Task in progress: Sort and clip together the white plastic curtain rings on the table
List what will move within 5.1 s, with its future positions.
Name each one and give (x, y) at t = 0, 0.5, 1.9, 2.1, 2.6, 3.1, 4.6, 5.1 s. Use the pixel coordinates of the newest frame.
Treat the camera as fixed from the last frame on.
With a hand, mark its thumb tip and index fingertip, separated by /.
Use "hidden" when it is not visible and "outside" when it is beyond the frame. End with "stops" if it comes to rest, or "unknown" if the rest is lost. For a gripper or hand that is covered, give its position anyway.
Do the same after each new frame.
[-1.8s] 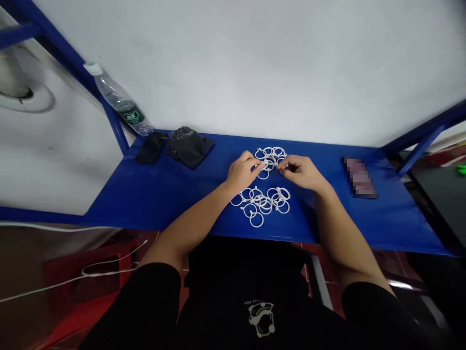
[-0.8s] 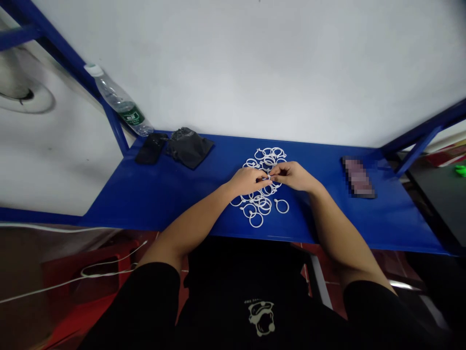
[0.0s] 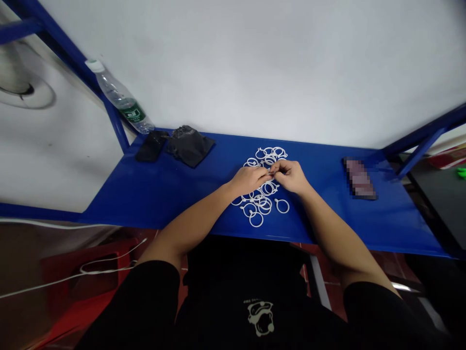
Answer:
white plastic curtain ring: (270, 172) (281, 164) hidden hidden hidden hidden hidden hidden
white plastic curtain ring: hidden (269, 189) (267, 177) (269, 173) (271, 161) hidden hidden hidden
white plastic curtain ring: hidden hidden (262, 184) (261, 182) (257, 179) (257, 180) (268, 167) (272, 171)
left hand: (269, 176)/(264, 180) (270, 182)/(271, 176) (265, 173)/(267, 172) (266, 171)/(269, 169) (261, 166)/(262, 171) (268, 168)/(261, 176) (265, 168)/(268, 165) (268, 174)/(272, 172)
right hand: (274, 175)/(270, 174) (283, 164)/(275, 158) (276, 172)/(272, 176) (277, 170)/(271, 174) (274, 164)/(271, 161) (272, 171)/(268, 173) (268, 168)/(270, 165) (279, 168)/(274, 171)

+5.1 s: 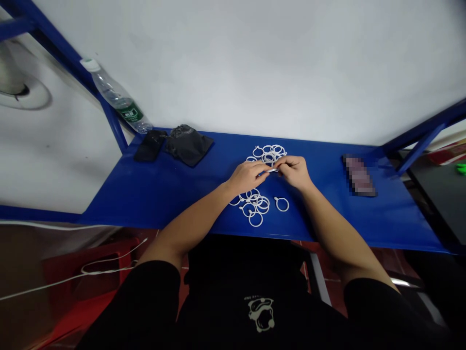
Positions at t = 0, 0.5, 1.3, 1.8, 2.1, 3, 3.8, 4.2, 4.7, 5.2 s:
white plastic curtain ring: hidden hidden (245, 194) (245, 194) (245, 194) (253, 172) (259, 169) (261, 169) (259, 170) (261, 174)
white plastic curtain ring: hidden (252, 191) (267, 173) (266, 173) (268, 168) hidden hidden hidden hidden hidden
left hand: (268, 173)/(272, 170) (250, 189)/(253, 188) (265, 172)/(268, 166) (266, 172)/(269, 165) (242, 141)/(241, 143) (248, 173)/(247, 176) (252, 170)/(250, 174) (255, 162)/(253, 168) (259, 166)/(256, 173) (263, 176)/(258, 182)
right hand: (279, 166)/(273, 170) (278, 162)/(272, 161) (270, 174)/(267, 172) (270, 174)/(266, 173) (271, 169)/(268, 167) (279, 160)/(271, 151) (263, 172)/(256, 169) (266, 168)/(261, 171) (263, 173)/(261, 174) (265, 175)/(262, 178)

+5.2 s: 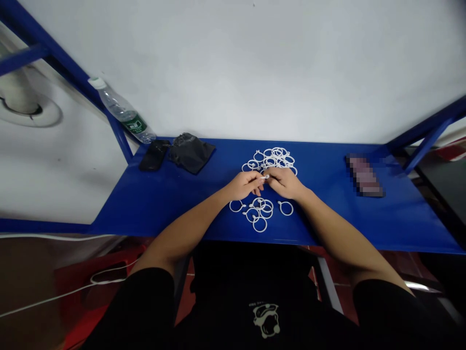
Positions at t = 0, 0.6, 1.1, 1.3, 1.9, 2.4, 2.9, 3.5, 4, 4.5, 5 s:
white plastic curtain ring: (286, 208) (286, 208) (278, 201) (275, 196) (267, 176) (266, 178) (267, 178) hidden hidden hidden hidden
white plastic curtain ring: hidden hidden (264, 197) (264, 197) (264, 197) (264, 197) (264, 197) (265, 198) (265, 179) (264, 179) (257, 179)
white plastic curtain ring: (263, 178) (287, 161) hidden hidden hidden hidden hidden hidden hidden hidden hidden
left hand: (266, 179)/(261, 186) (264, 188)/(264, 183) (267, 206)/(267, 192) (267, 204)/(267, 191) (264, 180)/(260, 189) (265, 178)/(266, 185) (265, 181)/(265, 186) (253, 172)/(253, 158) (261, 177)/(265, 175) (259, 175)/(261, 175) (253, 174)/(256, 174)
right hand: (268, 178)/(264, 181) (286, 159)/(281, 155) (279, 196)/(274, 196) (277, 196)/(273, 191) (268, 178)/(260, 176) (271, 175)/(262, 179) (273, 178)/(269, 182) (264, 194)/(265, 196) (269, 173)/(270, 175) (267, 174)/(267, 178) (262, 179)/(259, 175)

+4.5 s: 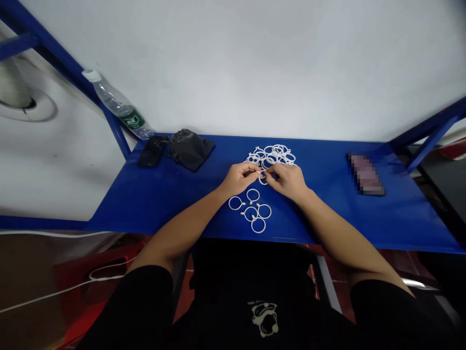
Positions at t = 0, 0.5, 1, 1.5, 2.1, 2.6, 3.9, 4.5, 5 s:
white plastic curtain ring: (235, 203) (235, 203) (235, 203) (235, 203) (235, 203) (237, 199) (249, 165) hidden hidden
white plastic curtain ring: (264, 211) (264, 211) (264, 211) (264, 211) (264, 211) (264, 211) (265, 202) (269, 184) (279, 169)
white plastic curtain ring: (253, 194) (253, 194) (253, 194) (256, 180) (263, 178) (278, 168) hidden hidden hidden
left hand: (259, 173)/(261, 173) (252, 172)/(256, 172) (256, 175)/(261, 169) (252, 176)/(253, 176) (262, 181)/(258, 176) (244, 199)/(244, 195) (252, 166)/(257, 166) (241, 166)/(248, 171) (252, 169)/(255, 166)
right hand: (267, 173)/(267, 176) (262, 177)/(259, 173) (271, 167)/(267, 166) (260, 184)/(253, 178) (272, 174)/(259, 177) (284, 166)/(270, 167) (267, 197)/(260, 196) (266, 181)/(263, 179) (275, 164)/(273, 161)

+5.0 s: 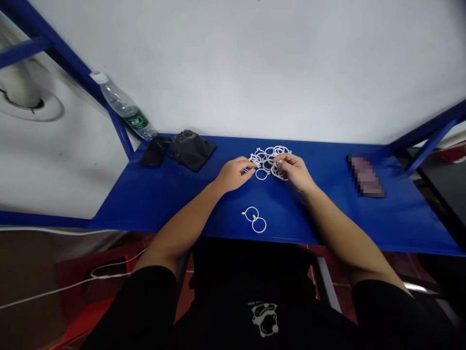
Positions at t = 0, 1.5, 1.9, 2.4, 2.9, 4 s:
white plastic curtain ring: (258, 225) (257, 182) (256, 177) (257, 179) (254, 167) (255, 169)
white plastic curtain ring: (251, 214) (255, 183) (256, 178) (259, 179) (274, 173) hidden
left hand: (253, 170)/(256, 167) (255, 179)/(265, 174) (254, 172)/(259, 163) (258, 176)/(257, 176) (255, 163)/(256, 159) (255, 178)/(256, 172)
right hand: (276, 165)/(274, 162) (281, 161)/(276, 155) (260, 181)/(256, 172) (263, 180)/(256, 174) (272, 168)/(272, 170) (274, 167)/(266, 167)

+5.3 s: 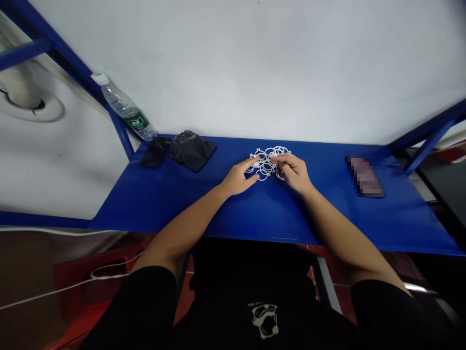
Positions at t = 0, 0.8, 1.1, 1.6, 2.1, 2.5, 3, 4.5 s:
pile of white curtain rings: (268, 162) (268, 162) (268, 162) (268, 162) (268, 162) (268, 162) (267, 156) (260, 153)
left hand: (257, 175)/(261, 158) (258, 177)/(260, 155) (260, 179)/(260, 155) (261, 181)/(253, 151) (264, 173)/(256, 144) (268, 166)/(260, 142) (263, 157)/(265, 149) (257, 166)/(254, 169)
right hand: (279, 163)/(268, 162) (285, 163)/(276, 163) (274, 166)/(269, 158) (261, 173)/(265, 154) (255, 162)/(257, 148) (267, 154)/(264, 149) (268, 155)/(265, 150) (259, 167)/(254, 168)

